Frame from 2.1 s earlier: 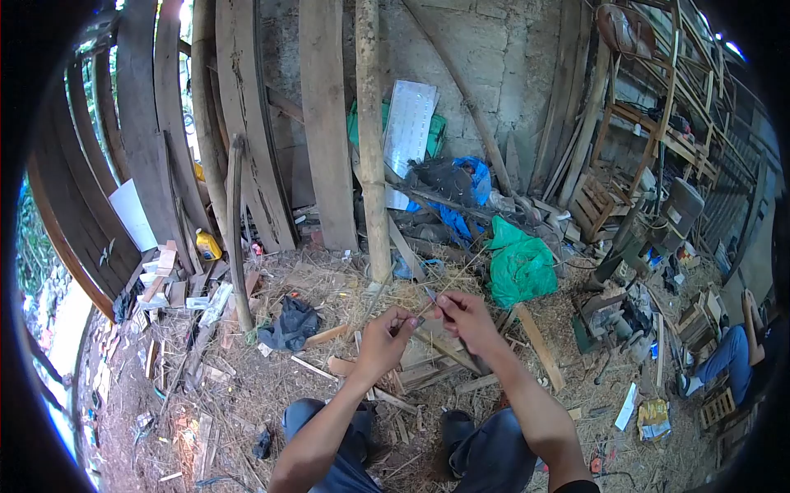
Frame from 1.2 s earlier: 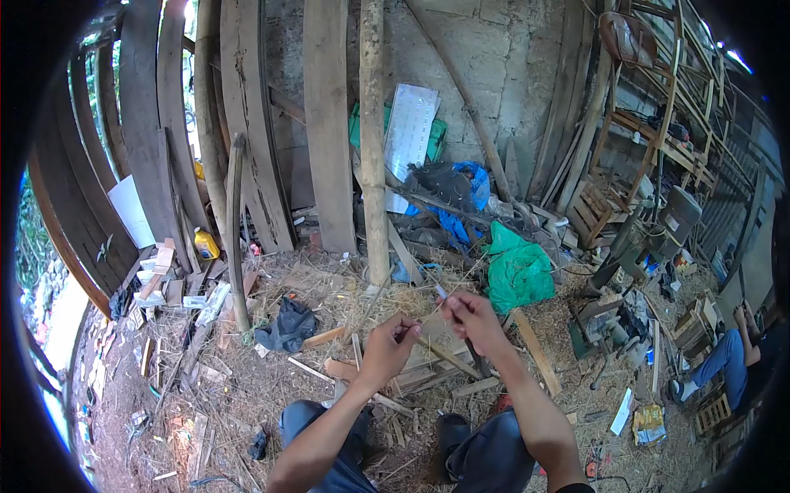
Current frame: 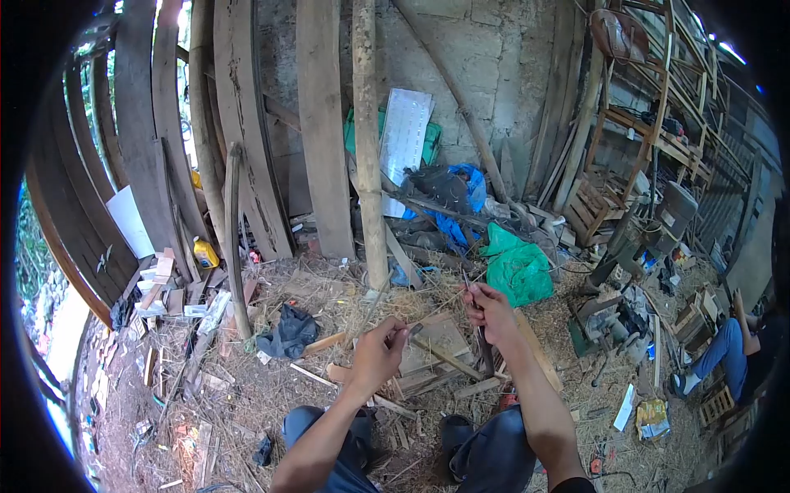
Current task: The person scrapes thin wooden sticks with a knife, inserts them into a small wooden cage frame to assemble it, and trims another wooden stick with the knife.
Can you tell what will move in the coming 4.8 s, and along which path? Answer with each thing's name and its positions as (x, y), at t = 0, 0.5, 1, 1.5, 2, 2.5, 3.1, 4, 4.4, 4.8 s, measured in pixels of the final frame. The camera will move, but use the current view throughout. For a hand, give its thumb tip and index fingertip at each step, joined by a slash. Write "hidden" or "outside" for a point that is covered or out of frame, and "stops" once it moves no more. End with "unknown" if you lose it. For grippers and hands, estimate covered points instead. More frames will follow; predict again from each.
small knife with dark handle: (478, 318) (484, 316) (479, 329) (482, 321) (449, 341) (450, 335) (462, 334) (453, 338) (450, 344) (481, 316)
thin wooden stick: (439, 307) (448, 306) (444, 304) (437, 309) (430, 323) (431, 323) (432, 312) (434, 319) (431, 317) (440, 309)
right hand: (473, 286)/(463, 290) (479, 285)/(469, 287) (462, 297)/(456, 304) (477, 288)/(466, 290) (432, 319)/(426, 327) (434, 314)/(430, 327) (451, 299)/(442, 309) (440, 311)/(433, 319) (433, 318)/(426, 325) (475, 287)/(465, 291)

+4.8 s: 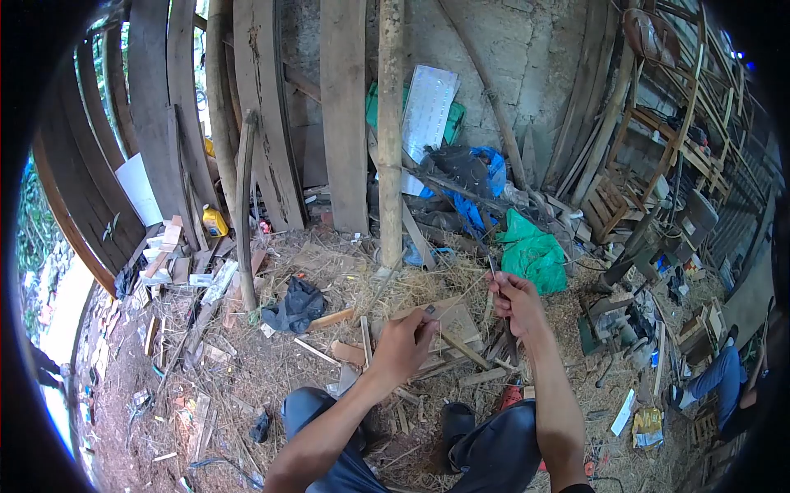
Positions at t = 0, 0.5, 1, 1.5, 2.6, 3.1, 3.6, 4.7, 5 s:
small knife with dark handle: (502, 304) (489, 318) (503, 303) (497, 311) (448, 314) (457, 319) (469, 317) (466, 328) (471, 330)
thin wooden stick: (463, 295) (463, 299) (445, 292) (445, 308) (382, 266) (354, 257) (444, 308) (453, 302) (467, 288)
left hand: (435, 326)/(430, 325) (439, 325)/(435, 324) (424, 316)/(425, 316) (432, 321)/(432, 316) (409, 296)/(412, 292) (378, 279)/(377, 276) (433, 317)/(433, 311) stops
right hand: (499, 274)/(488, 277) (480, 283)/(471, 290) (499, 275)/(489, 279) (485, 277)/(479, 279) (425, 318)/(427, 312) (438, 326)/(435, 324) (461, 289)/(448, 285) (452, 300)/(447, 304) (457, 296)/(452, 303)

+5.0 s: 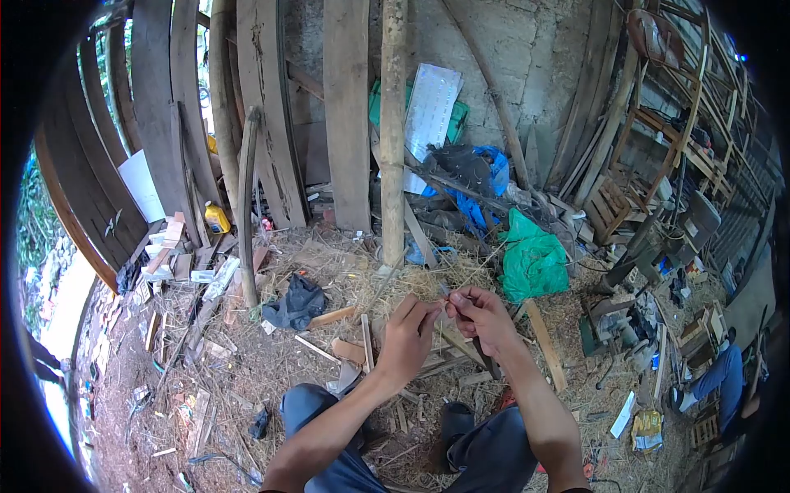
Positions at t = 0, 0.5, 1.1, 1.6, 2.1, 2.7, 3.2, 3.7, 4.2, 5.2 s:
small knife with dark handle: (470, 329) (491, 320) (464, 330) (468, 327) (478, 319) (473, 325) (500, 305) (485, 323) (493, 323) (520, 315)
left hand: (435, 315)/(436, 310) (434, 320)/(435, 316) (428, 316)/(429, 308) (427, 318)/(426, 312) (429, 319)/(430, 316) (432, 318)/(429, 317) (429, 321)/(428, 322) (437, 326)/(433, 319) (436, 327)/(433, 320) (430, 331)/(430, 322)
right hand: (456, 294)/(452, 301) (486, 275)/(478, 280) (450, 297)/(444, 302) (455, 294)/(448, 300) (469, 287)/(462, 292) (461, 293)/(453, 300) (496, 272)/(489, 279) (471, 288)/(466, 298) (486, 280)/(480, 290) (513, 274)/(506, 280)

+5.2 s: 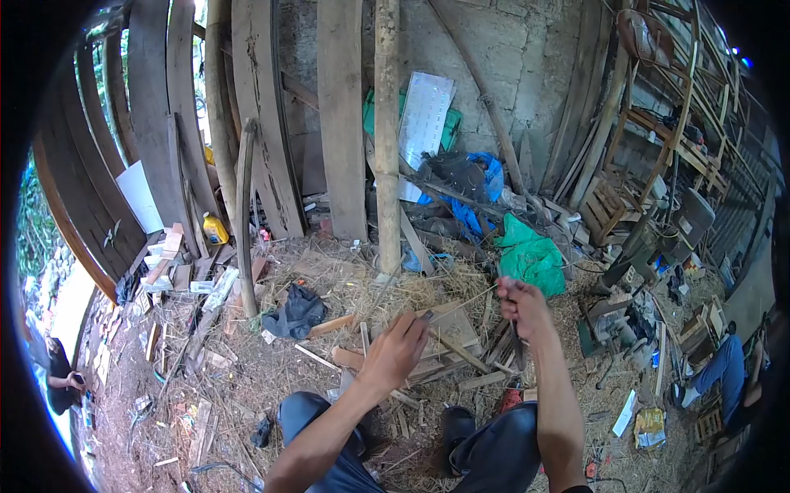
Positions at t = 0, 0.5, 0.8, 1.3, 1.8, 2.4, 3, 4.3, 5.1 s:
small knife with dark handle: (515, 318) (503, 321) (499, 323) (525, 310) (441, 331) (459, 316) (480, 314) (460, 321) (466, 310)
thin wooden stick: (464, 302) (462, 302) (460, 305) (399, 334) (385, 276) (333, 256) (357, 246) (435, 310) (443, 299)
left hand: (427, 335)/(427, 327) (426, 332)/(426, 325) (426, 333)/(426, 327) (394, 308)/(394, 308) (394, 289)/(396, 290) (333, 254)/(335, 253) (345, 244)/(347, 240) (426, 313)/(426, 309) (435, 306)/(433, 301)
right hand: (507, 278)/(501, 284) (491, 284)/(485, 292) (487, 287)/(482, 293) (525, 280)/(522, 286) (410, 310)/(410, 308) (439, 322)/(444, 327) (467, 313)/(466, 323) (445, 300)/(443, 301) (453, 293)/(450, 298)

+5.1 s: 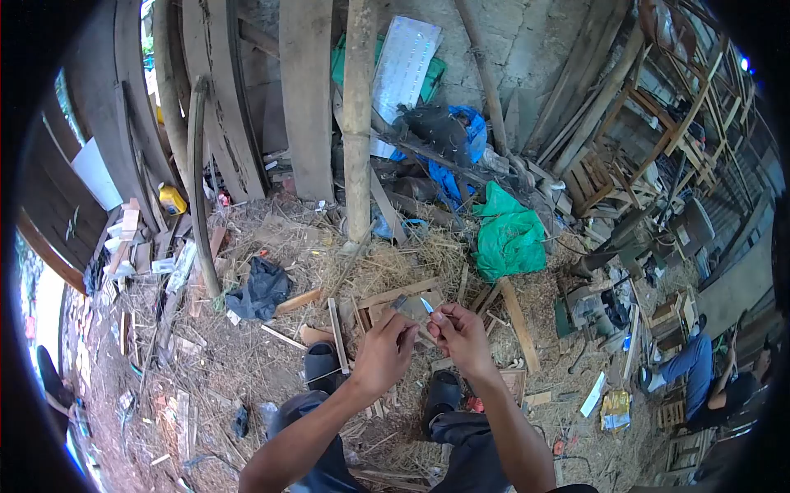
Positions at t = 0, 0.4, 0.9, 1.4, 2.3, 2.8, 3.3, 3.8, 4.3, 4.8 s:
right hand: (435, 314)/(431, 318) (434, 318)/(425, 317) (445, 314)/(439, 319) (447, 310)/(443, 311) (444, 313)/(440, 311) (445, 310)/(442, 315) (451, 310)/(444, 295) (444, 315)/(437, 319) (452, 305)/(445, 310) (441, 316)/(432, 317)

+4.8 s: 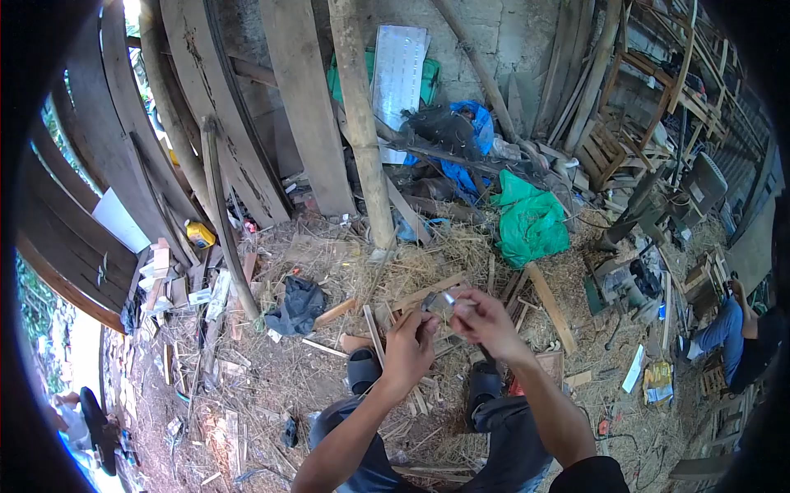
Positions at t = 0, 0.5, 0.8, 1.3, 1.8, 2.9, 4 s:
small knife with dark handle: (470, 328) (471, 329) (477, 338) (488, 325) (470, 331) (477, 334) (489, 335)
left hand: (433, 323)/(431, 321) (443, 322)/(440, 318) (442, 324)/(439, 320) (443, 328)/(440, 325) (435, 325)/(431, 321) (436, 328)/(433, 322) (443, 337)/(439, 332)
right hand: (459, 305)/(452, 306) (459, 307)/(452, 315) (461, 310)/(459, 315) (480, 293)/(479, 297) (459, 304)/(455, 308) (465, 302)/(456, 300) (477, 304)/(466, 308)

